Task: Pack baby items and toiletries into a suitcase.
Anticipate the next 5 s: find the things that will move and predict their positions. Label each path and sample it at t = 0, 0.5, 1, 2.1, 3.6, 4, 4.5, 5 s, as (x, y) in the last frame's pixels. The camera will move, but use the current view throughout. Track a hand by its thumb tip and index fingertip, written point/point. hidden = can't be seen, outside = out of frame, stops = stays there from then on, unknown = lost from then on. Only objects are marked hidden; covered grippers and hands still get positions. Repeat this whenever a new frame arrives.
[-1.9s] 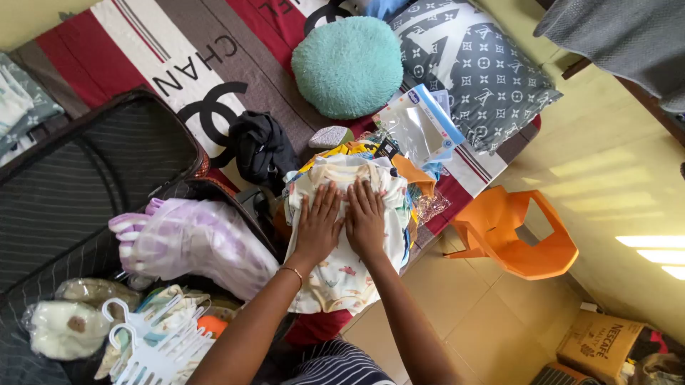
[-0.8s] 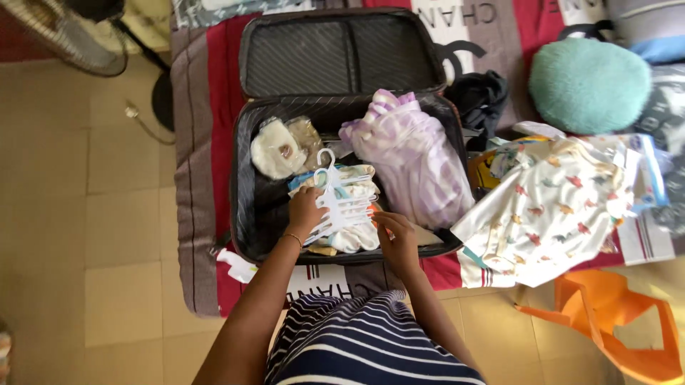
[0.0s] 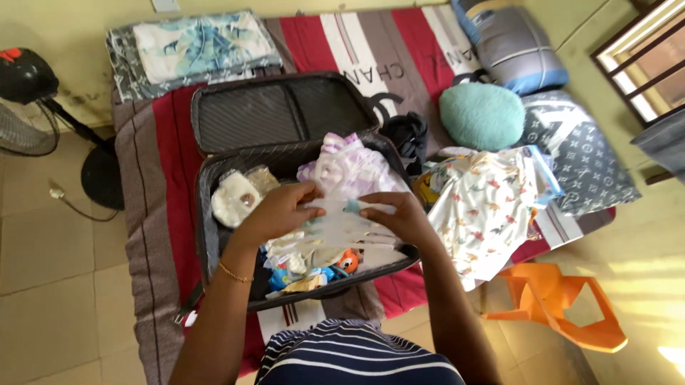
white baby bodysuit with blue trim: (326, 242) (403, 202) (431, 221) (412, 221) (460, 247) (451, 217) (489, 218) (489, 218)
white plastic multi-prong hanger: (338, 226) (348, 180) (328, 163) (314, 230) stops
left hand: (324, 214)/(319, 201) (321, 170)/(313, 155) (306, 169)/(305, 169) (357, 185)/(372, 193) (447, 167)/(444, 168) (444, 160)/(450, 144) (430, 208)/(436, 200) (371, 259)/(370, 249)
right hand: (366, 213)/(364, 202) (450, 174)/(442, 169) (469, 167)/(457, 171) (478, 172)/(476, 167) (574, 214)/(573, 208) (533, 165)/(539, 159) (501, 158)/(503, 147) (360, 209)/(360, 206)

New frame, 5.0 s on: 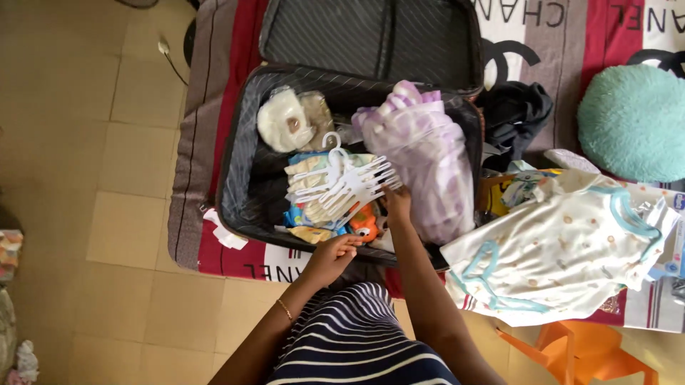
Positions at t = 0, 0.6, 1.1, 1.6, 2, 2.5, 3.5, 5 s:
white plastic multi-prong hanger: (352, 183) (323, 193) (148, 214) (168, 225) (176, 227) (155, 225) (439, 233) (539, 253)
left hand: (355, 250)/(361, 239) (276, 224)/(278, 198) (139, 246)/(147, 232) (170, 245)/(171, 240) (184, 245)/(186, 240) (173, 251)/(172, 246) (374, 229)/(382, 194) (364, 218)/(361, 188)
right hand: (383, 184)/(386, 180) (357, 209)/(361, 205) (188, 211)/(195, 194) (152, 236)/(160, 220) (153, 240)/(160, 223) (163, 234)/(169, 214) (467, 279)/(474, 274) (475, 233)/(481, 222)

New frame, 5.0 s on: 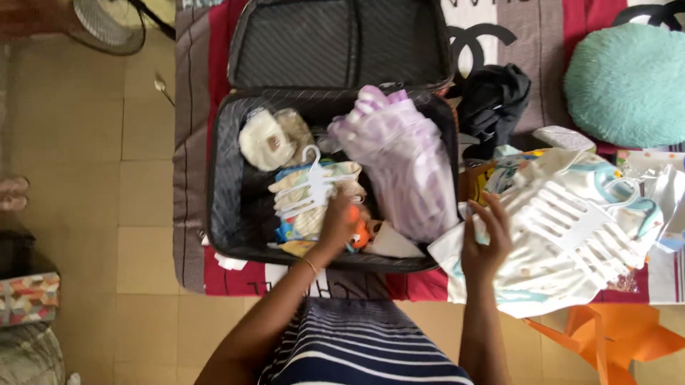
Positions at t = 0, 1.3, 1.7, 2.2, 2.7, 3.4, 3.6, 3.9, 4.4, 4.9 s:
white plastic multi-prong hanger: (317, 185) (305, 228) (302, 237) (321, 196) (317, 211) (324, 225) (326, 229) (316, 226) (314, 223) (282, 235)
cream striped baby bodysuit: (310, 203) (291, 232) (298, 251) (290, 212) (300, 203) (290, 210) (285, 209) (281, 217) (281, 214) (290, 231)
beige elephant-print baby bodysuit: (326, 171) (304, 205) (313, 198) (307, 127) (304, 144) (319, 163) (322, 167) (310, 168) (312, 160) (284, 191)
left hand: (365, 217)/(358, 189) (259, 249)/(259, 229) (233, 227)/(246, 218) (194, 187)/(203, 162) (253, 215)/(256, 200) (238, 194)/(244, 194) (215, 184)/(227, 183) (199, 177)/(215, 176) (208, 188)/(221, 175) (238, 230)/(247, 197)
right hand: (469, 216)/(473, 204) (287, 241)/(303, 229) (288, 244)/(307, 244) (313, 211)/(323, 214) (310, 213)/(323, 220) (331, 225)/(343, 234) (335, 229)/(340, 231) (328, 230)/(332, 227) (331, 225)/(333, 225) (283, 231)/(304, 227)

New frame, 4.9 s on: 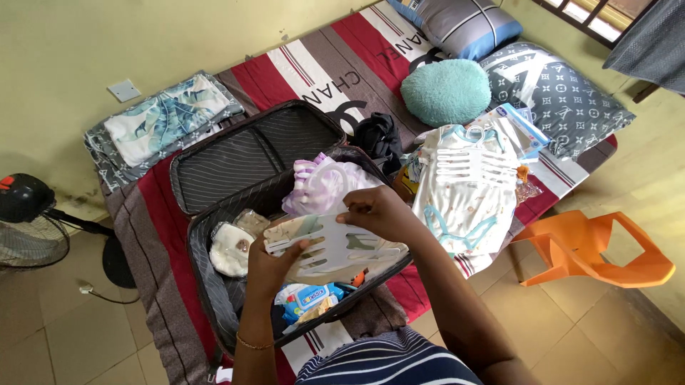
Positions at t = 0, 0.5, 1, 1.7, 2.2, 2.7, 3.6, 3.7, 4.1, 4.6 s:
white plastic multi-prong hanger: (334, 242) (316, 223) (293, 224) (267, 214) (296, 261) (292, 268) (292, 268) (292, 268) (292, 268) hidden
cream striped baby bodysuit: (332, 255) (318, 243) (315, 228) (335, 221) (371, 228) (363, 232) (449, 165) (462, 182) (473, 217) (461, 184)
beige elephant-print baby bodysuit: (310, 228) (311, 208) (293, 208) (293, 185) (304, 242) (301, 233) stops
left hand: (307, 243)/(297, 225) (284, 232)/(283, 222) (262, 238)/(258, 227) (247, 237)/(256, 228) (282, 268)/(279, 259) (339, 244)/(347, 228) (380, 143)/(380, 134) (379, 163)/(381, 157) (407, 182)/(407, 186) (419, 143)/(417, 134)
right hand: (340, 221)/(351, 214) (363, 215)/(363, 213) (378, 191)/(373, 190) (390, 186)/(378, 194) (394, 187)/(381, 195) (404, 182)/(393, 189) (552, 150)/(549, 156) (565, 180)/(561, 185) (553, 204)/(551, 209) (513, 152)/(516, 143)

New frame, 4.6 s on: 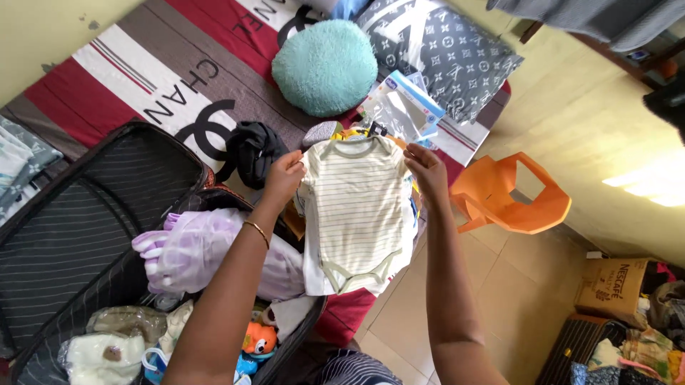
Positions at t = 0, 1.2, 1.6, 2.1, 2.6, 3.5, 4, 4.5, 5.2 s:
white plastic multi-prong hanger: hidden (223, 314) (235, 327) (200, 366) (205, 375) (198, 332) (187, 344) (160, 339) (141, 347)
cream striped baby bodysuit: (359, 212) (274, 338) stops
beige elephant-print baby bodysuit: (180, 321) (180, 321) (180, 321) (170, 368) outside outside outside outside (211, 366)
left hand: (305, 168)/(301, 153) (228, 335)/(219, 323) (220, 339)/(201, 335) outside/(180, 382) outside outside/(157, 358) outside/(163, 371) outside/(111, 380) outside/(164, 363)
right hand: (408, 159)/(410, 145) (226, 330)/(222, 326) (225, 349)/(220, 342) outside/(169, 365) (197, 373)/(204, 366) (198, 341)/(192, 336) (175, 379)/(176, 353) (204, 377)/(195, 363) (210, 353)/(216, 345)

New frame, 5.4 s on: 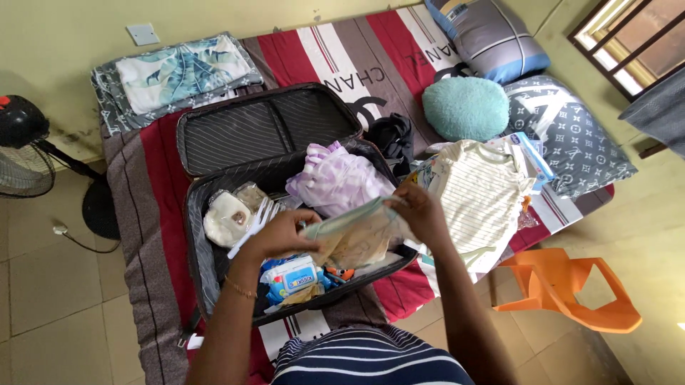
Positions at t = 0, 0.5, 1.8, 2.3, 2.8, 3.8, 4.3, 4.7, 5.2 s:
white plastic multi-prong hanger: (257, 225) (257, 225) (257, 225) (257, 225) (257, 225) (257, 225) (257, 225) (257, 225) (283, 223)
beige elephant-print baby bodysuit: (356, 235) (387, 187) (472, 187) (484, 185) stops
left hand: (322, 251)/(322, 233) (351, 147)/(348, 139) (446, 129)/(448, 131) (475, 140)/(482, 134) (468, 167)/(471, 148) (379, 255)/(373, 236) (314, 288)/(307, 272) (295, 290)/(286, 276) (300, 260)/(270, 233)
right hand: (387, 204)/(394, 201) (458, 189)/(462, 175) (533, 159)/(536, 157) (495, 163)/(502, 151) (470, 169)/(475, 151) (383, 240)/(378, 229) (313, 272)/(304, 262) (324, 276)/(312, 263) (285, 266)/(276, 249)

